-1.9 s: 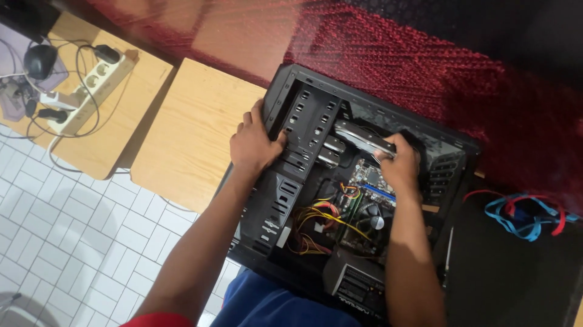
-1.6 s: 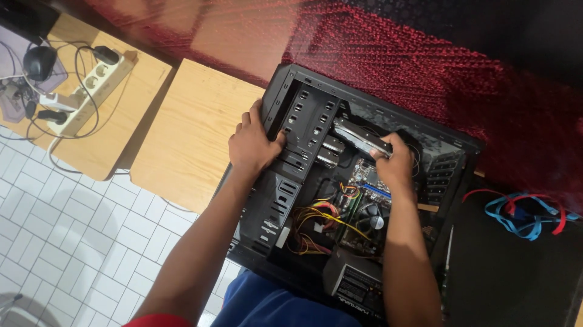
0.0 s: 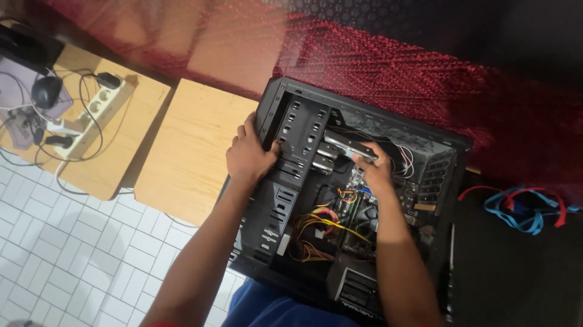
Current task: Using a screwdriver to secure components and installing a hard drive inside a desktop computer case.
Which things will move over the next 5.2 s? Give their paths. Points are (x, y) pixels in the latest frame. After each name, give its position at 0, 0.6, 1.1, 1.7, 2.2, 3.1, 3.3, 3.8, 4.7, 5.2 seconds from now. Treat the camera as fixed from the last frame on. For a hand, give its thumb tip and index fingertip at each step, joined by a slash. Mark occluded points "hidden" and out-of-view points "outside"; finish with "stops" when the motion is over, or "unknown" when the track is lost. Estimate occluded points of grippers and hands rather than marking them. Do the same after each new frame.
silver and black hard drive: (349, 145) (329, 137) (327, 133) hidden hidden hidden hidden hidden hidden hidden
left hand: (278, 141)/(253, 110) (275, 142)/(251, 112) (282, 145)/(267, 115) (336, 175)/(337, 137) (335, 174)/(339, 134) (327, 172)/(334, 130) (328, 173)/(333, 130) stops
right hand: (354, 157)/(357, 144) (332, 140)/(324, 130) (332, 128)/(326, 128) (343, 126)/(333, 126) (354, 126)/(338, 124) (515, 307)/(531, 311) outside (500, 298)/(507, 287) (489, 261)/(492, 256) (505, 271)/(504, 260)

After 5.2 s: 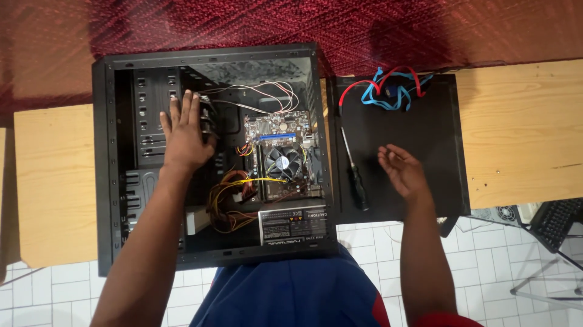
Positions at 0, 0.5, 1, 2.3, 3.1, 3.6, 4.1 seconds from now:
small metal screw: hidden (387, 156) (372, 151) hidden hidden hidden hidden
left hand: (212, 142)/(195, 98) (214, 140)/(195, 97) (214, 140)/(195, 97) (209, 141)/(193, 96) (208, 144)/(188, 98) (285, 233)/(294, 212) (259, 214)/(261, 203)
right hand: (392, 155)/(390, 147) (422, 143)/(391, 123) (399, 154)/(375, 116) (389, 183)/(378, 141) (389, 156)/(390, 152) (309, 227)/(308, 203) (342, 177)/(343, 163)

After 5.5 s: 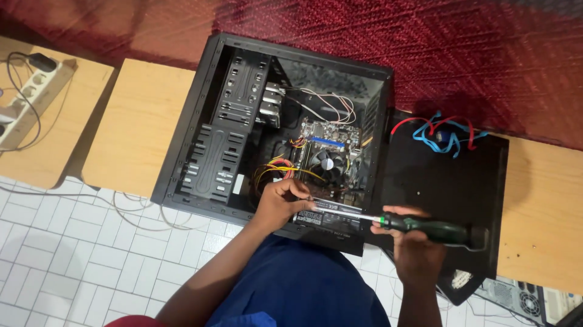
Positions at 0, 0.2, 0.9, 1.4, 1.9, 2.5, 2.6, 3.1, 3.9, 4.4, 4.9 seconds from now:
screwdriver with black and green handle: (392, 223) (391, 218) (381, 221) (380, 219) (379, 219) (359, 218) (359, 217) (381, 207) (387, 199) (389, 197) (388, 192)
small metal screw: (311, 200) (311, 200) (307, 201) (311, 208) (318, 202) (322, 195) (321, 191) (351, 182) (355, 173) stops
left hand: (312, 208)/(300, 202) (313, 211)/(299, 205) (311, 212)/(298, 205) (317, 219)/(299, 215) (320, 211)/(315, 203) (325, 200)/(324, 189) (325, 197)/(324, 187) (302, 139)/(295, 116) (301, 120)/(285, 94) stops
right hand: (414, 232)/(397, 210) (412, 228)/(400, 208) (400, 231)/(390, 209) (410, 220)/(400, 202) (409, 222)/(397, 229) (384, 220)/(358, 219) (385, 219)/(356, 217) (404, 211)/(378, 206) (409, 199)/(386, 194) (412, 196)/(391, 197) (411, 191)/(386, 191)

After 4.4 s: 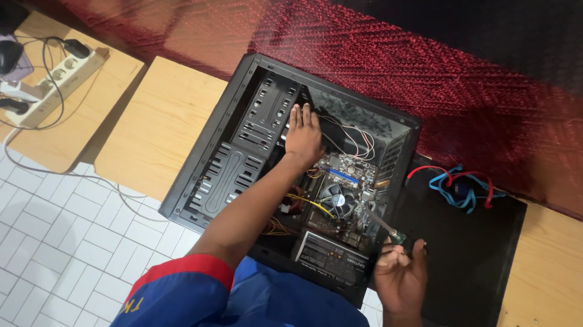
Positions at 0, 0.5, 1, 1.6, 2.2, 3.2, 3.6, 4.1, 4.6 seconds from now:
screwdriver with black and green handle: (396, 236) (396, 230) (407, 212) (346, 91) (295, 80) (251, 65) (257, 65) (261, 47) (260, 56)
small metal screw: (367, 209) (368, 206) (330, 155) (282, 92) (252, 90) hidden hidden hidden hidden
left hand: (318, 144)/(308, 113) (317, 141)/(310, 112) (315, 144)/(311, 110) (324, 149)/(314, 112) (324, 149)/(315, 113) (308, 163)/(320, 123) (300, 161)/(317, 126) (298, 146)/(314, 115) (296, 150)/(308, 114)
right hand: (422, 244)/(400, 240) (421, 238)/(396, 232) (439, 224)/(428, 220) (374, 87)/(376, 89) (305, 77)/(324, 71) (260, 59)/(238, 36) (256, 55)/(251, 37) (254, 48)/(258, 34) (257, 52)/(250, 34)

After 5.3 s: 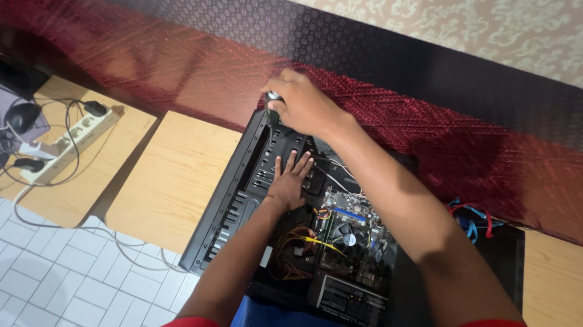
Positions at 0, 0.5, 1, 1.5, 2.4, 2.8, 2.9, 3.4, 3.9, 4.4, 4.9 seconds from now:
right hand: (271, 106)/(265, 94) (274, 103)/(262, 90) (274, 101)/(269, 86) (278, 100)/(273, 85) (282, 101)/(275, 83) (280, 103)/(274, 84) (278, 104)/(272, 85) (276, 105)/(274, 87) (277, 104)/(276, 88) (276, 104)/(275, 87) (277, 97)/(267, 81)

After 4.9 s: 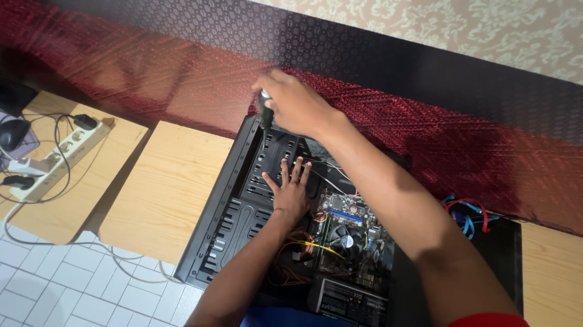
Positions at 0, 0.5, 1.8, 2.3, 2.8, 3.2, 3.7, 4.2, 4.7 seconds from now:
right hand: (267, 104)/(257, 88) (253, 102)/(250, 93) (249, 105)/(258, 92) (264, 109)/(251, 100) (253, 99)/(269, 85) (259, 105)/(248, 91) (253, 98)/(265, 85) (256, 103)/(262, 90) (263, 108)/(252, 97)

